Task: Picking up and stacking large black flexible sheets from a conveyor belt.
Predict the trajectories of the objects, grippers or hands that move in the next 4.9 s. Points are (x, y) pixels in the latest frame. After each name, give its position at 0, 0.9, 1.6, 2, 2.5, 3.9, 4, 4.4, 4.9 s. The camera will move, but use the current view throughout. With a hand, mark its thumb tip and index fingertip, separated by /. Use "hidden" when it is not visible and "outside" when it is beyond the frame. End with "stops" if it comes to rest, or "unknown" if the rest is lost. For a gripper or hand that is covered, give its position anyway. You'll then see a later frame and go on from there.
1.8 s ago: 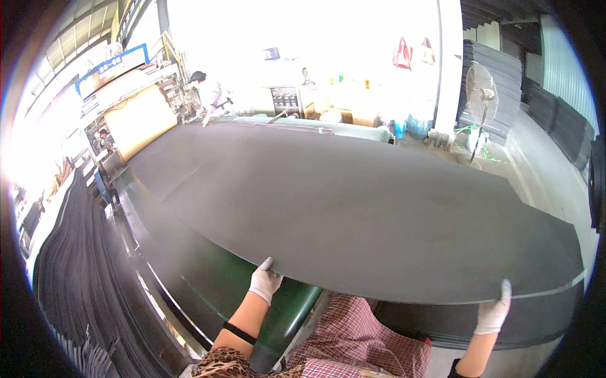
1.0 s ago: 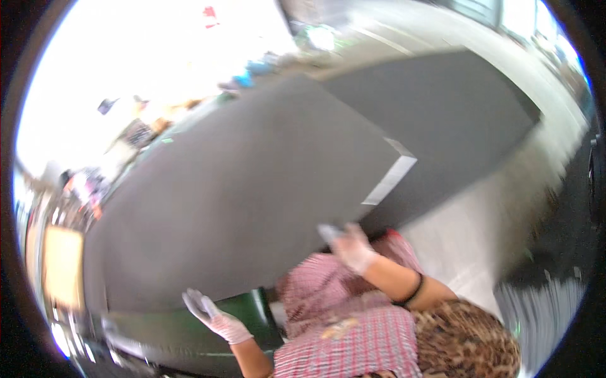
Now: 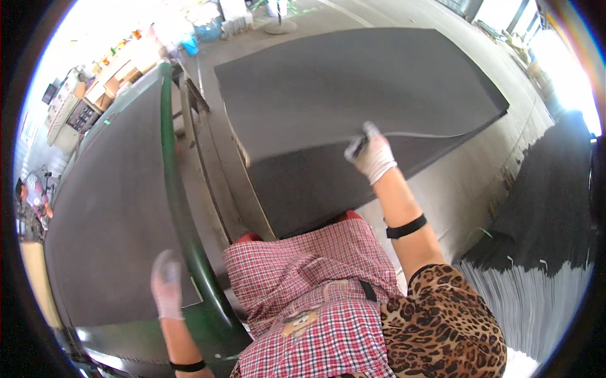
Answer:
large black flexible sheet: (355, 90) (263, 198) (133, 249) (114, 246) (120, 242) (102, 227) stops
large black flexible sheet: (317, 189) (317, 189) (317, 189) (317, 189) (317, 189) (351, 92) (351, 90) (341, 100) (229, 222)
left hand: (181, 269)/(170, 254) (118, 347)/(119, 337) (194, 289)/(196, 278) (153, 293)/(156, 282) (182, 285)/(189, 272) (274, 232)/(271, 214) (282, 221)/(279, 204) (211, 198)/(204, 188) (152, 349)/(158, 342)
right hand: (366, 133)/(359, 138) (438, 192)/(429, 185) (332, 202)/(344, 172) (378, 140)/(362, 130) (314, 208)/(300, 200) (358, 138)/(351, 144) (357, 137)/(350, 142) (431, 148)/(411, 148) (433, 182)/(426, 177)

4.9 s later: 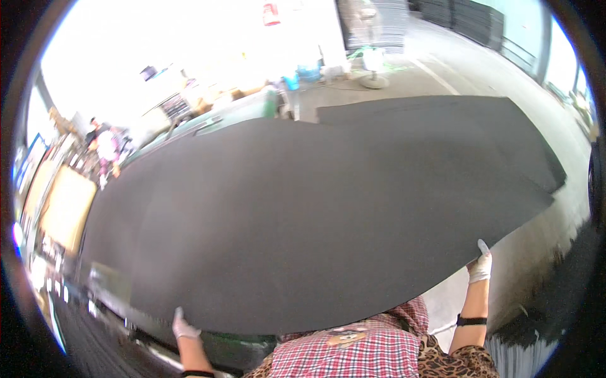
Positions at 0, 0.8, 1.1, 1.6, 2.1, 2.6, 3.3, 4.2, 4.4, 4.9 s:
large black flexible sheet: (312, 227) (187, 225) (186, 225) (195, 237) (252, 199) (200, 200) (103, 224) stops
large black flexible sheet: (502, 128) (502, 128) (502, 128) (502, 128) (502, 128) (502, 128) (426, 152) (243, 231) (227, 228) (190, 221)
left hand: (176, 308)/(183, 307) (215, 279)/(219, 273) (229, 270)/(238, 262) (217, 285)/(212, 280) (237, 267)/(223, 255) (198, 271)/(187, 264) (363, 202)/(362, 202) (185, 307)/(191, 307) (198, 295)/(203, 294) (201, 269)/(203, 265)
right hand: (483, 241)/(479, 236) (450, 209)/(433, 196) (395, 221)/(391, 204) (391, 245)/(378, 241) (364, 265)/(367, 255) (383, 263)/(381, 262) (424, 207)/(419, 212) (457, 220)/(453, 211) (409, 237)/(417, 220) (424, 203)/(414, 194)

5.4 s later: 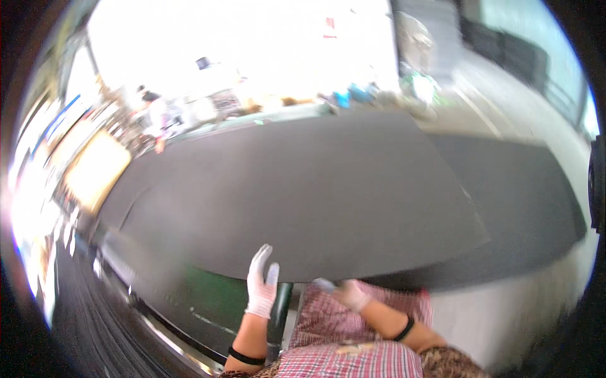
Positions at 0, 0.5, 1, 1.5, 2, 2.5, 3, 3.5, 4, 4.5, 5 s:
large black flexible sheet: (298, 198) (272, 198) (136, 197) (136, 197) (136, 197) (136, 197) (136, 197) (136, 197) hidden hidden hidden
large black flexible sheet: (511, 198) (511, 198) (478, 178) (443, 190) (317, 227) (290, 210) (273, 204) (334, 201) (288, 217) (241, 203) (122, 202)
large black flexible sheet: hidden hidden (474, 313) (474, 313) (474, 313) (474, 313) (474, 313) (474, 313) (474, 313) (470, 165) (525, 168)
left hand: (273, 267)/(264, 252) (251, 264)/(238, 249) (348, 257)/(345, 237) (262, 212)/(262, 202) (209, 300)/(212, 300) (256, 280)/(263, 275) (242, 269)/(244, 263) (295, 256)/(293, 245) (247, 253)/(231, 243) (258, 227)/(258, 220) (377, 211)/(371, 203)
right hand: (324, 284)/(324, 271) (406, 289)/(407, 285) (460, 213)/(450, 216) (509, 269)/(495, 266) (491, 261)/(487, 252) (431, 253)/(431, 241) (478, 237)/(462, 227) (341, 284)/(336, 274) (407, 286)/(409, 280) (455, 224)/(448, 227) (475, 245)/(460, 246)

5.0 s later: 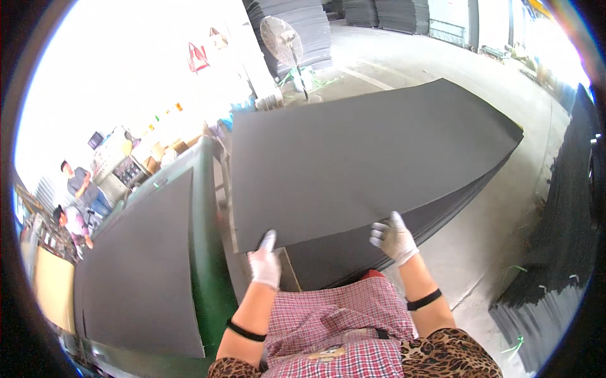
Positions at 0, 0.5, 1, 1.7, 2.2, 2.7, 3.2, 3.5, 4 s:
large black flexible sheet: (360, 161) (283, 257) (227, 266) (185, 269) (193, 265) (213, 255) (89, 304) stops
large black flexible sheet: (331, 260) (331, 260) (331, 260) (331, 260) (331, 260) (331, 260) (331, 260) (370, 188) (357, 168)
left hand: (273, 234)/(267, 228) (156, 368)/(164, 366) (192, 353)/(198, 350) (197, 325)/(200, 318) (205, 334)/(204, 326) (290, 359)/(275, 352) (222, 362)/(233, 357) (201, 362)/(203, 351) (306, 236)/(308, 235)
right hand: (396, 215)/(383, 220) (457, 228)/(449, 225) (418, 216)/(413, 206) (379, 207)/(369, 200) (360, 240)/(346, 230) (272, 319)/(273, 310) (346, 279)/(343, 275) (354, 266)/(351, 267) (361, 223)/(355, 228)

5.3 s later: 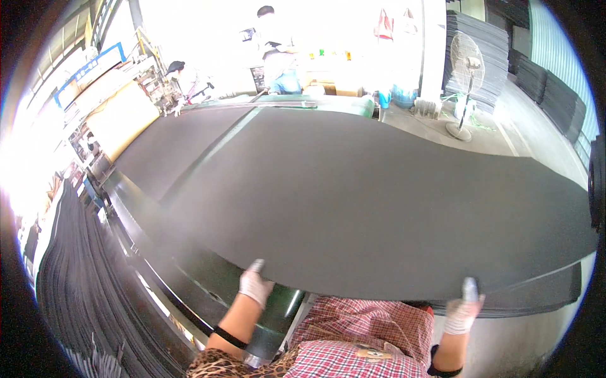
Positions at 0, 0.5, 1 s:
large black flexible sheet: (365, 208) (332, 184) (475, 202)
left hand: (272, 264)/(274, 260) (262, 238)/(265, 235) (344, 267)/(348, 260)
right hand: (470, 284)/(475, 273) (512, 260)/(502, 250) (360, 276)/(365, 264)

